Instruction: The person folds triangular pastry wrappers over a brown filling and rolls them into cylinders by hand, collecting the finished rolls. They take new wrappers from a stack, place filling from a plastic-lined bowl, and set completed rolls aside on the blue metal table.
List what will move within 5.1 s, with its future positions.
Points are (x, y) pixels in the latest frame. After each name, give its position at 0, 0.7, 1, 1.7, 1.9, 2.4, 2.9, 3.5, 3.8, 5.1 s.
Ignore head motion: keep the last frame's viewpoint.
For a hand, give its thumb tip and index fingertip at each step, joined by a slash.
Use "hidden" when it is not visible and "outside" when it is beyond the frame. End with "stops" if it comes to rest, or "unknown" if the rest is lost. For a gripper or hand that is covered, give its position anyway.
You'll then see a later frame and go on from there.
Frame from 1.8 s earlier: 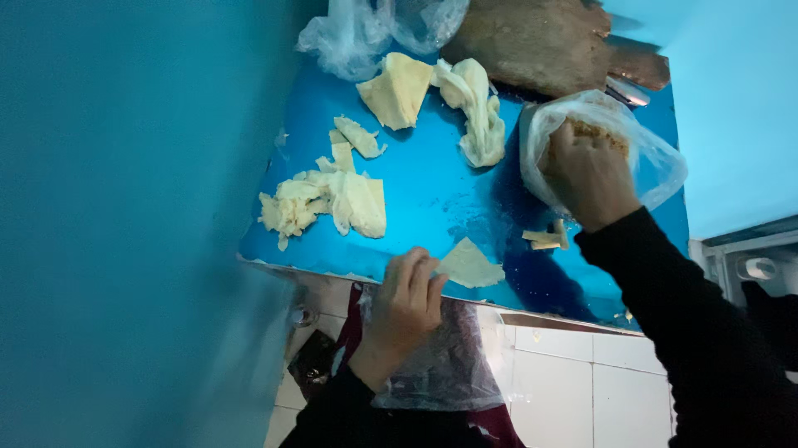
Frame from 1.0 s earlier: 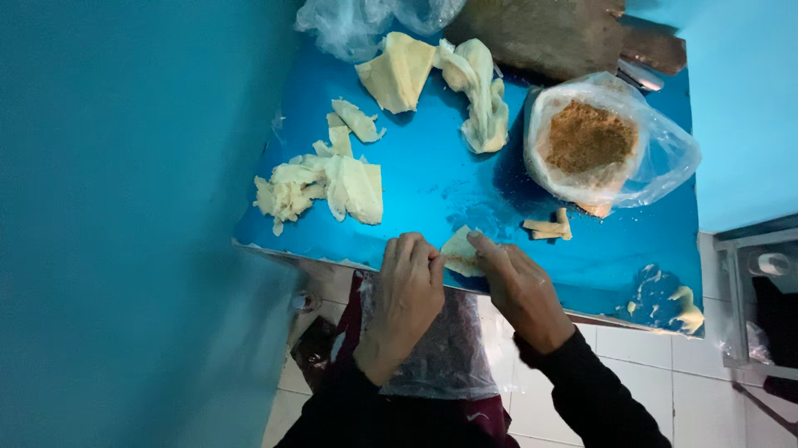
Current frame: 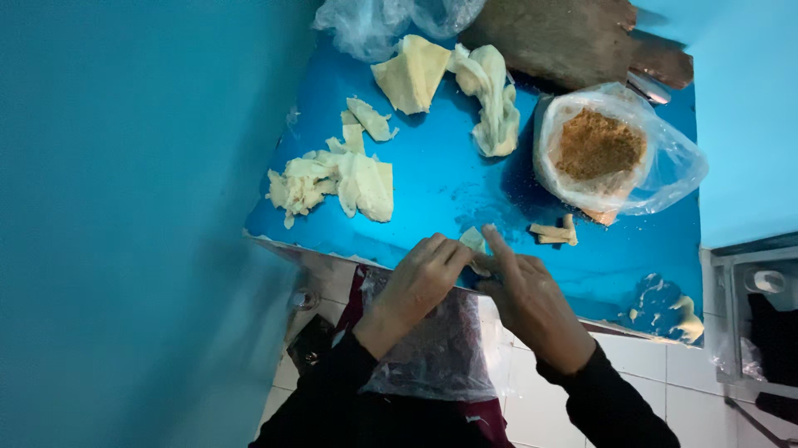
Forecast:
triangular pastry wrapper: (475, 249) (475, 238) (476, 248) (474, 234) (488, 228) (535, 239) (586, 251) (586, 251) hidden hidden
triangular pastry wrapper: hidden hidden hidden hidden hidden hidden (373, 186) (486, 241) (499, 248) (492, 250)
left hand: (455, 269)/(465, 257) (462, 257)/(463, 251) (464, 241)/(462, 233) (470, 258)/(467, 223) (457, 241)/(445, 196) (361, 195)/(347, 167) (341, 183)/(342, 170) (455, 240)/(468, 223) (478, 296)/(488, 262) (465, 253)/(453, 241)
right hand: (486, 286)/(489, 229) (486, 248)/(491, 206) (492, 250)/(491, 201) (490, 263)/(489, 220) (511, 238)/(513, 199) (543, 236)/(540, 209) (398, 177)/(410, 143) (502, 266)/(492, 239) (549, 259)/(514, 226) (581, 153)/(605, 117)

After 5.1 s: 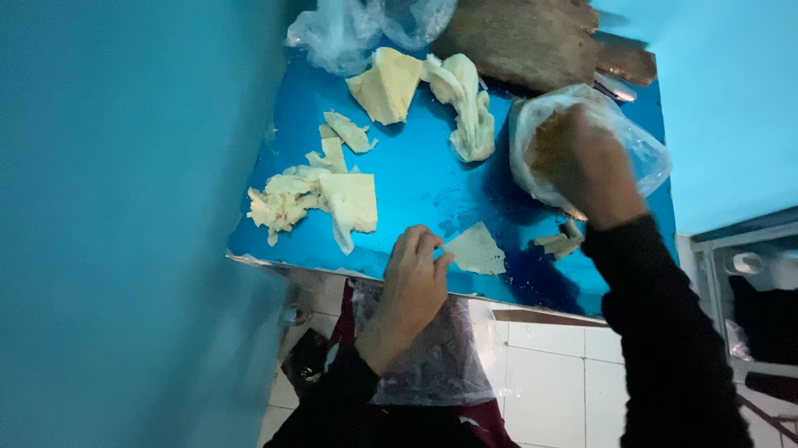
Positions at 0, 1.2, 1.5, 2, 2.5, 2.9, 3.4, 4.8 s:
left hand: (450, 257)/(437, 246) (458, 258)/(463, 247) (455, 268)/(470, 255) (464, 248)/(470, 239) (472, 236)/(463, 236) (470, 249)/(471, 244) (482, 263)/(475, 219) (468, 264)/(462, 261)
right hand: (555, 152)/(575, 117) (514, 265)/(511, 222) (499, 265)/(499, 224) (487, 242)/(490, 193) (488, 241)/(498, 195) (493, 250)/(499, 215) (500, 277)/(494, 231) (492, 253)/(507, 214)

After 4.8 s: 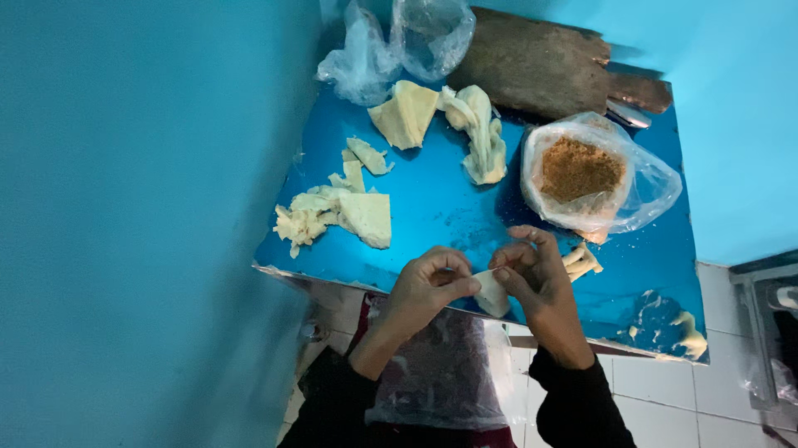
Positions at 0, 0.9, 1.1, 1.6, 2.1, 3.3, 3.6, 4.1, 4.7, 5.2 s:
triangular pastry wrapper: (491, 291) (480, 291) (478, 288) (473, 286) (473, 289) (471, 292) (473, 292) (471, 282) (471, 274) (471, 274)
left hand: (474, 283)/(469, 280) (472, 319)/(471, 294) (470, 321)/(470, 291) (468, 322)/(469, 294) (452, 306)/(454, 289) (454, 291)/(446, 290) (441, 305)/(453, 290) (453, 299)/(460, 290) (458, 293)/(459, 288) (458, 290)/(461, 280)
right hand: (498, 272)/(513, 235) (685, 365)/(657, 339) (522, 317)/(506, 278) (522, 290)/(493, 270) (540, 176)/(554, 149) (504, 306)/(500, 270) (507, 306)/(504, 260) (478, 313)/(480, 281) (483, 299)/(482, 268) (486, 285)/(485, 253)

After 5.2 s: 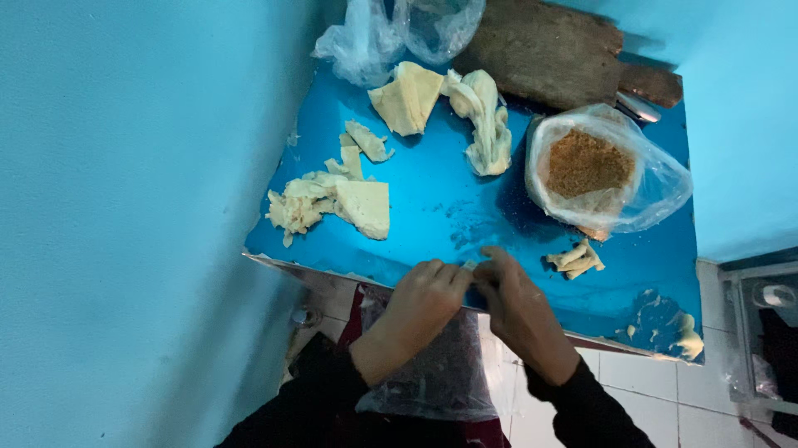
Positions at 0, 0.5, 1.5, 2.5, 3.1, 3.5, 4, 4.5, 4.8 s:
triangular pastry wrapper: (470, 269) (472, 276) (550, 230) stops
triangular pastry wrapper: hidden hidden (361, 194) (482, 267) (475, 269) (479, 271) (474, 273) (468, 267) (476, 271)
left hand: (457, 284)/(460, 275) (460, 304)/(459, 276) (349, 190)/(347, 171) (466, 311)/(476, 287) (462, 311)/(472, 289) (464, 317)/(473, 294) (452, 286)/(438, 271) (448, 274)/(438, 268) (452, 276)/(442, 272)
right hand: (486, 281)/(487, 248) (488, 287)/(485, 258) (361, 202)/(378, 166) (657, 341)/(650, 295) (499, 265)/(473, 236) (589, 193)/(581, 165) (570, 164)/(592, 140) (487, 279)/(476, 265) (500, 282)/(494, 253)

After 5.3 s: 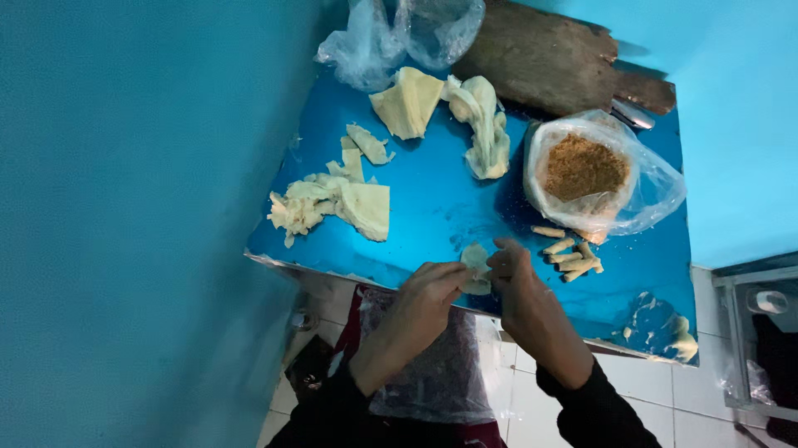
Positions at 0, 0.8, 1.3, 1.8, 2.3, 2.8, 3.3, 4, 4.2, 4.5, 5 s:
triangular pastry wrapper: (475, 269) (474, 254) (475, 260) (476, 269) (470, 251) hidden hidden hidden hidden hidden hidden
triangular pastry wrapper: hidden hidden hidden hidden hidden hidden (367, 209) (419, 186) (477, 184) (467, 260) (470, 271)
left hand: (459, 290)/(470, 274) (461, 283)/(462, 276) (467, 257)/(464, 251) (461, 274)/(463, 263) (470, 260)/(456, 221) (363, 194)/(359, 183) (356, 204)/(341, 175) (351, 225)/(360, 208) (351, 225)/(360, 203) (451, 295)/(460, 278) (455, 310)/(462, 288)
right hand: (502, 283)/(502, 243) (488, 273)/(486, 237) (486, 267)/(487, 226) (492, 269)/(491, 231) (485, 265)/(482, 232) (387, 237)/(391, 202) (379, 197)/(388, 171) (440, 178)/(441, 168) (506, 204)/(513, 196) (517, 303)/(507, 268) (626, 330)/(601, 298)

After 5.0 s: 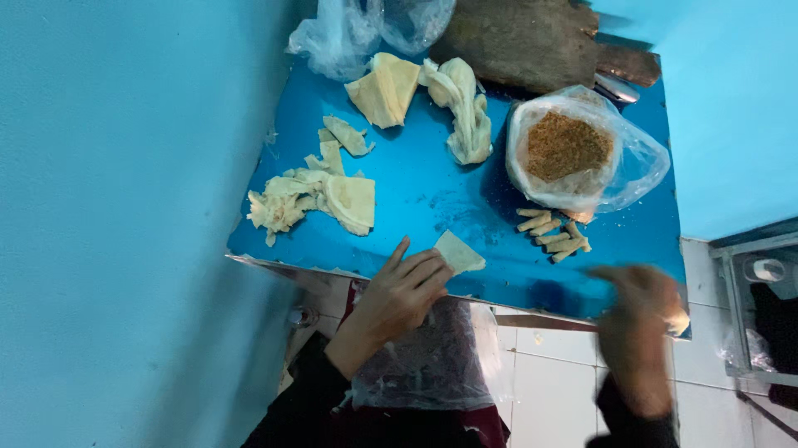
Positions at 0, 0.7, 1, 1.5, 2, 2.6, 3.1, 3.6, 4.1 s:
left hand: (445, 295)/(450, 272) (442, 299)/(446, 274) (439, 291)/(441, 271) (426, 262)/(415, 258) (426, 261)/(416, 259) (428, 282)/(445, 261) (439, 257)/(443, 248) (438, 243)/(440, 242) (439, 265)/(441, 256)
right hand: (617, 303)/(590, 273) (529, 251)/(497, 238) (527, 148)/(547, 126) (454, 239)/(462, 221) (475, 268)/(470, 234) (478, 268)/(476, 232) (455, 256)/(444, 206) (462, 249)/(456, 204) (469, 260)/(461, 225)

